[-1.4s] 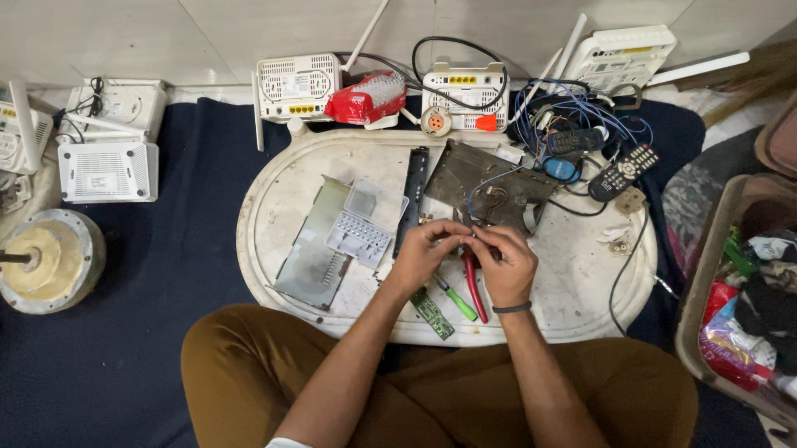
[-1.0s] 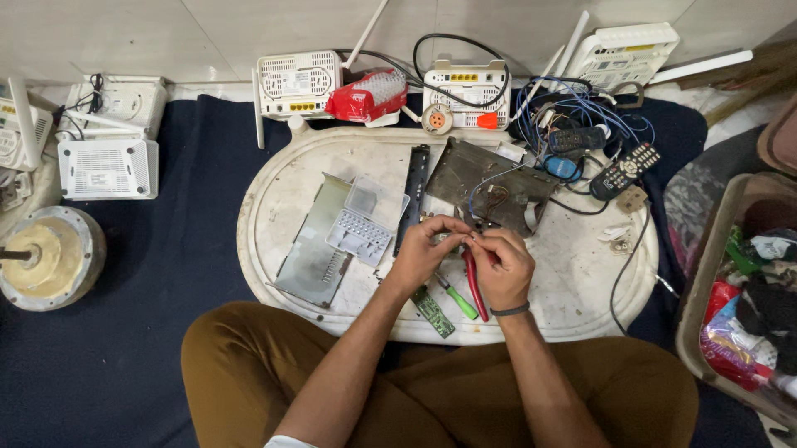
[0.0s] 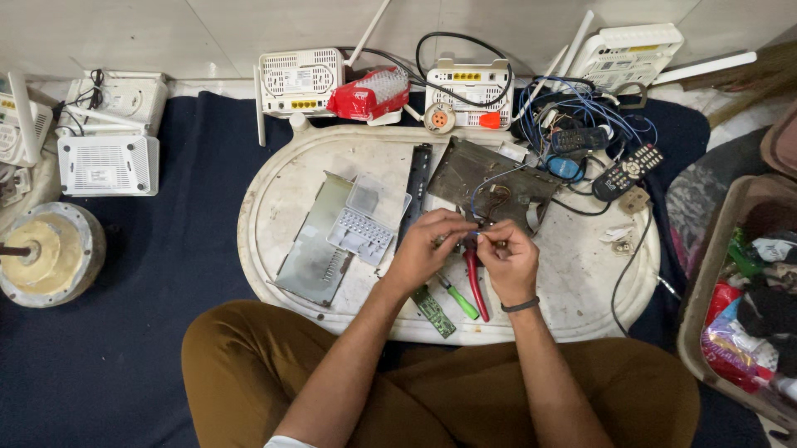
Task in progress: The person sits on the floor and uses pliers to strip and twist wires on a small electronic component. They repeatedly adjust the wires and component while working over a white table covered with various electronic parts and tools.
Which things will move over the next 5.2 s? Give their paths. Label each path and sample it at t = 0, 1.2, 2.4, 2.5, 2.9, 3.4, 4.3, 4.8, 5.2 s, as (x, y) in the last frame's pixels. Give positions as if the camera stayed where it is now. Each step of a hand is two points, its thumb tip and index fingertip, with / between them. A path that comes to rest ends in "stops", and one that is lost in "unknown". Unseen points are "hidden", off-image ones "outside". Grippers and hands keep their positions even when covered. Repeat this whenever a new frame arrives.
left hand: (464, 236)/(473, 225) (466, 237)/(473, 232) (460, 235)/(467, 226) (461, 235)/(468, 227) (462, 242)/(472, 231) (451, 239)/(464, 227) (468, 238)/(467, 230) (464, 246)/(466, 243) (461, 238)/(459, 234)
right hand: (480, 239)/(485, 240) (476, 240)/(482, 229) (479, 238)/(479, 233) (479, 237)/(481, 233) (476, 238)/(483, 237) (476, 235)/(485, 227) (480, 233)/(478, 229) (481, 243)/(474, 244) (473, 239)/(469, 232)

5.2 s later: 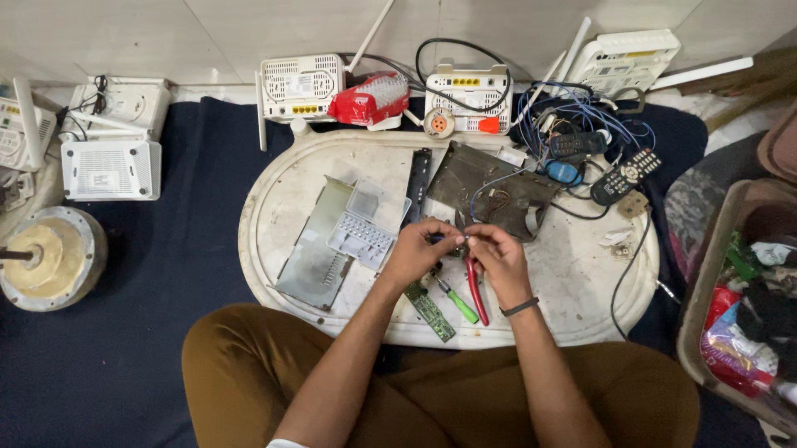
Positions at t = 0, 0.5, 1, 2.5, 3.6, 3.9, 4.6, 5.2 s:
right hand: (472, 241)/(468, 235) (470, 241)/(468, 238) (478, 235)/(484, 232) (478, 236)/(477, 232) (475, 239)/(475, 236) (471, 242)/(481, 245) (464, 245)/(469, 231) (461, 246)/(468, 246)

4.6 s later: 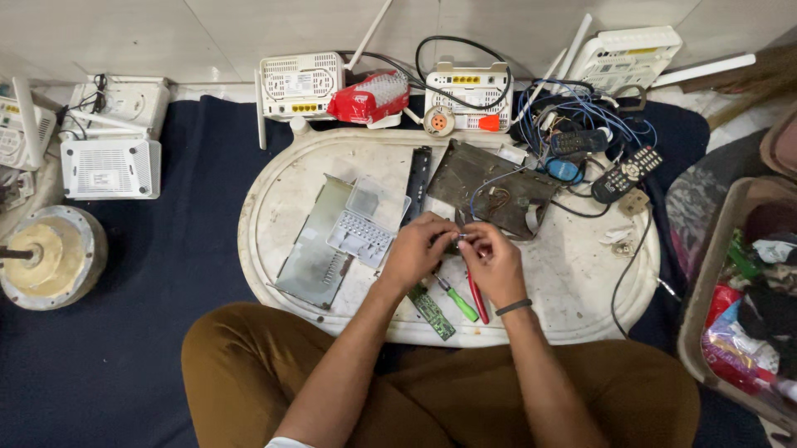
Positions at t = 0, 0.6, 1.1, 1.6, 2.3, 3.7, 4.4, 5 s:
short thin blue wire: (461, 236) (456, 236) (447, 237) (445, 238) (454, 233) (467, 227) (467, 227) (476, 230)
left hand: (452, 237)/(454, 230) (451, 227)/(465, 233) (441, 227)/(453, 232) (440, 228)/(452, 233) (438, 221)/(453, 220) (459, 229)/(463, 223) (461, 230)/(463, 225) (469, 240)/(475, 230)
right hand: (463, 244)/(467, 230) (459, 244)/(466, 245) (448, 250)/(454, 246) (452, 251)/(455, 251) (473, 229)/(458, 241) (471, 233)/(472, 228) (474, 232)/(475, 224) (481, 232)/(484, 226)

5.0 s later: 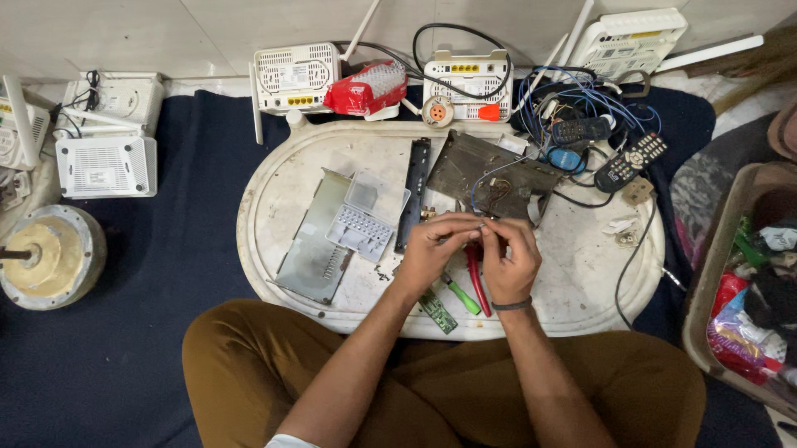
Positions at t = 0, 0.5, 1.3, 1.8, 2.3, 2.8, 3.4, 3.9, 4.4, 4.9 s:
left hand: (473, 235)/(480, 224) (471, 242)/(475, 236) (468, 236)/(471, 230) (464, 232)/(462, 225) (460, 231)/(460, 226) (461, 231)/(458, 228) (464, 238)/(463, 232) (464, 239)/(461, 235) (459, 234)/(459, 228) (465, 234)/(466, 229)
right hand: (486, 226)/(489, 220) (473, 242)/(483, 235) (479, 233)/(481, 225) (473, 228)/(474, 223) (472, 231)/(469, 219) (469, 234)/(467, 224) (473, 236)/(481, 233) (474, 235)/(483, 232) (476, 231)/(478, 225) (480, 231)/(474, 233)

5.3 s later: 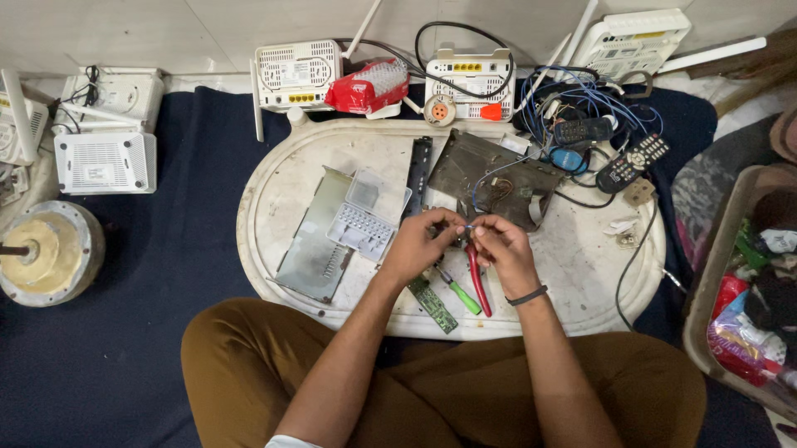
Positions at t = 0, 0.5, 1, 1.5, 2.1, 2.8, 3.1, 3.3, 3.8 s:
short thin blue wire: (468, 228) (466, 231) (466, 238) (471, 237) (464, 225) (466, 233) (458, 231) (453, 233) (452, 233)
left hand: (460, 230)/(463, 225) (458, 237)/(459, 230) (460, 245)/(463, 242) (458, 246)/(463, 245) (454, 230)/(457, 227) (460, 236)/(461, 235) (451, 234)/(453, 232) (451, 237)/(453, 231) (448, 223)/(463, 216)
right hand: (478, 229)/(471, 228) (470, 236)/(471, 234) (468, 244)/(477, 243) (473, 240)/(484, 238) (472, 230)/(473, 220) (478, 234)/(470, 232) (467, 234)/(462, 228) (459, 239)/(462, 232) (456, 248)/(461, 238)

